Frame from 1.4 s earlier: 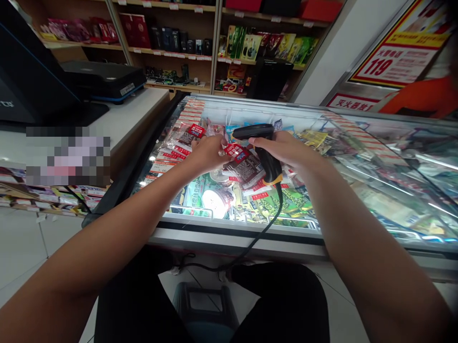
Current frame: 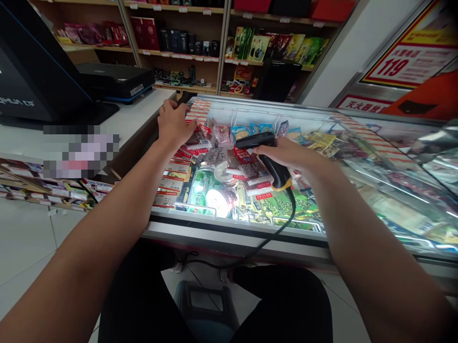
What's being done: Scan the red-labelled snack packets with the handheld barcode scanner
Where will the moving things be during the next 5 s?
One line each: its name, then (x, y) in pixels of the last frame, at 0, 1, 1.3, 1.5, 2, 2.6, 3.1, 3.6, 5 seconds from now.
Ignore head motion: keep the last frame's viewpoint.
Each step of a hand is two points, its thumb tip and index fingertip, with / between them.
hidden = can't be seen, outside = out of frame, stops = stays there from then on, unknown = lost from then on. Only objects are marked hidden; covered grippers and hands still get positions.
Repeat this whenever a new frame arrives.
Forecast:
black and yellow barcode scanner: (268, 157) (280, 136) (275, 149) (276, 149) (272, 151) (274, 144) (277, 141) (274, 146) (281, 151)
red-labelled snack packet: (248, 166) (238, 142) (212, 124) (211, 125) (192, 133) (191, 136) (191, 136) hidden hidden
red-labelled snack packet: hidden hidden (238, 162) (238, 162) (238, 162) (238, 159) (241, 136) (217, 119) (196, 132)
red-labelled snack packet: hidden hidden hidden hidden hidden (255, 176) (255, 176) (255, 176) (245, 160)
left hand: (201, 119)/(191, 113) (227, 132)/(226, 129) (202, 112)/(202, 111) (200, 112)/(200, 110) (188, 120)/(183, 111) (233, 183)/(241, 155) (241, 141)/(236, 123) (211, 124)/(215, 116) (242, 179)/(248, 167)
right hand: (251, 152)/(256, 154) (270, 128)/(259, 133) (260, 144)/(261, 149) (259, 146)/(262, 153) (256, 146)/(259, 146) (262, 136)/(257, 142) (265, 131)/(256, 137) (261, 139)/(265, 143) (267, 149)/(271, 146)

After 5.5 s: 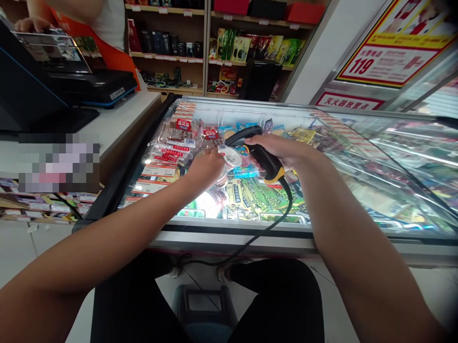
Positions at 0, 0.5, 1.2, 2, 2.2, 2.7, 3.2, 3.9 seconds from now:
black and yellow barcode scanner: (260, 152) (263, 146) (255, 136) (277, 153) (277, 153) (287, 143) (279, 148) (263, 144)
red-labelled snack packet: hidden hidden (240, 150) (237, 144) (236, 144) (230, 140) stops
left hand: (217, 163)/(218, 162) (223, 167)/(212, 163) (250, 196)/(250, 176) (260, 186)/(248, 160) (260, 185)/(248, 160) (260, 182)/(247, 158) (256, 183)/(248, 159) (248, 174)/(247, 160)
right hand: (241, 142)/(245, 151) (248, 137)/(250, 145) (246, 126)/(246, 135) (266, 131)/(263, 154) (268, 133)/(263, 155) (281, 127)/(278, 141) (272, 135)/(269, 151) (260, 124)/(249, 141)

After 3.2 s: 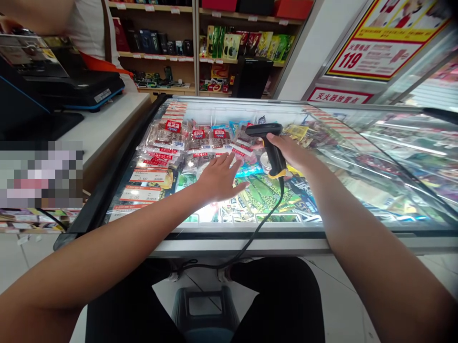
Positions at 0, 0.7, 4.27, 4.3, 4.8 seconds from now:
black and yellow barcode scanner: (273, 147) (255, 143) (292, 156) (291, 156) (281, 147)
red-labelled snack packet: (220, 141) (218, 141) (211, 138) stops
left hand: (250, 183)/(242, 159) (242, 175)/(240, 160) (232, 171)/(219, 153) (232, 171)/(219, 153) (227, 171)/(217, 155)
right hand: (265, 133)/(263, 149) (251, 123)/(241, 140) (292, 130)/(277, 150) (292, 130)/(277, 150) (276, 123)/(270, 142)

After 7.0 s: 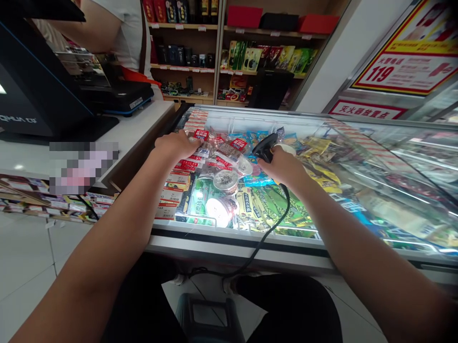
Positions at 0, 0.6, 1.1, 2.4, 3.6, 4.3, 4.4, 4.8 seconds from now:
black and yellow barcode scanner: (266, 150) (270, 158) (270, 158) (268, 155) (231, 144) (245, 162) (244, 160) (243, 156)
red-labelled snack packet: (232, 151) (232, 151) (232, 151) (232, 151) (245, 151) (276, 143) stops
left hand: (204, 140)/(183, 136) (231, 124)/(223, 69) (244, 137)/(239, 109) (222, 155)/(215, 142) (245, 131)/(238, 144) (260, 152)/(250, 165) (260, 150)/(251, 163) (259, 146)/(248, 157)
right hand: (257, 161)/(269, 155) (273, 136)/(310, 87) (256, 148)/(260, 119) (258, 162)/(269, 160) (257, 138)/(262, 144) (291, 130)/(294, 137) stops

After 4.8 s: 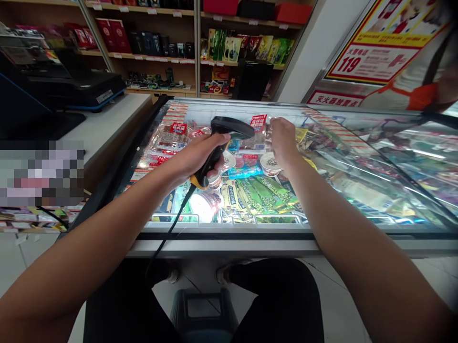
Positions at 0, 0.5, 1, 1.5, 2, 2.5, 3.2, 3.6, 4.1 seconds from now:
black and yellow barcode scanner: (218, 148) (194, 128) (201, 130) (207, 137) (214, 146) (214, 146) (196, 132) (197, 131) (203, 136)
red-labelled snack packet: hidden hidden hidden hidden hidden hidden (211, 147) (211, 147) (228, 138)
red-labelled snack packet: hidden (210, 147) (214, 149) (225, 143) (235, 129) (236, 128) (257, 139) (257, 139) hidden
left hand: (232, 136)/(223, 148) (205, 115)/(202, 123) (208, 113)/(210, 131) (213, 120)/(217, 139) (228, 130)/(221, 148) (228, 131)/(220, 150) (205, 117)/(206, 128) (204, 115)/(209, 129) (209, 118)/(216, 137)
right hand: (269, 118)/(272, 127) (225, 148)/(227, 151) (215, 146)/(218, 151) (235, 135)/(235, 142) (248, 131)/(249, 136) (250, 130)/(250, 135) (227, 144)/(229, 143) (219, 144)/(225, 141) (239, 128)/(242, 134)

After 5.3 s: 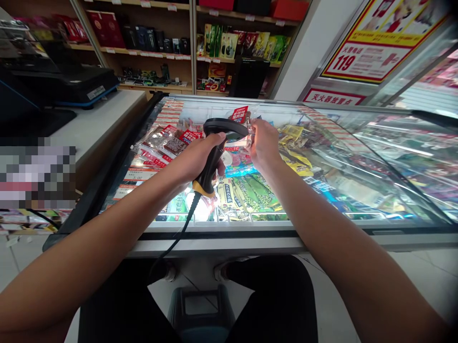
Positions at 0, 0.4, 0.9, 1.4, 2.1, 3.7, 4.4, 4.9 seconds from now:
black and yellow barcode scanner: (215, 152) (215, 152) (194, 135) (191, 135) (207, 142) (155, 129) hidden hidden
red-labelled snack packet: hidden hidden hidden hidden (162, 138) (162, 138) (201, 157) (203, 156)
red-labelled snack packet: (183, 143) (183, 143) (190, 146) (197, 150) (237, 124) (254, 136) stops
red-labelled snack packet: (238, 128) (237, 128) (250, 140) (250, 140) hidden hidden hidden hidden
left hand: (227, 131)/(221, 157) (227, 131)/(221, 156) (205, 123)/(204, 133) (200, 118)/(203, 133) (217, 128)/(214, 146) (166, 116)/(160, 125) unknown
right hand: (250, 123)/(253, 128) (251, 123)/(251, 125) (262, 130)/(267, 118) (213, 148)/(215, 148) (248, 124)/(251, 126) (265, 121)/(266, 117) (204, 171)/(207, 149) (202, 172)/(217, 138)

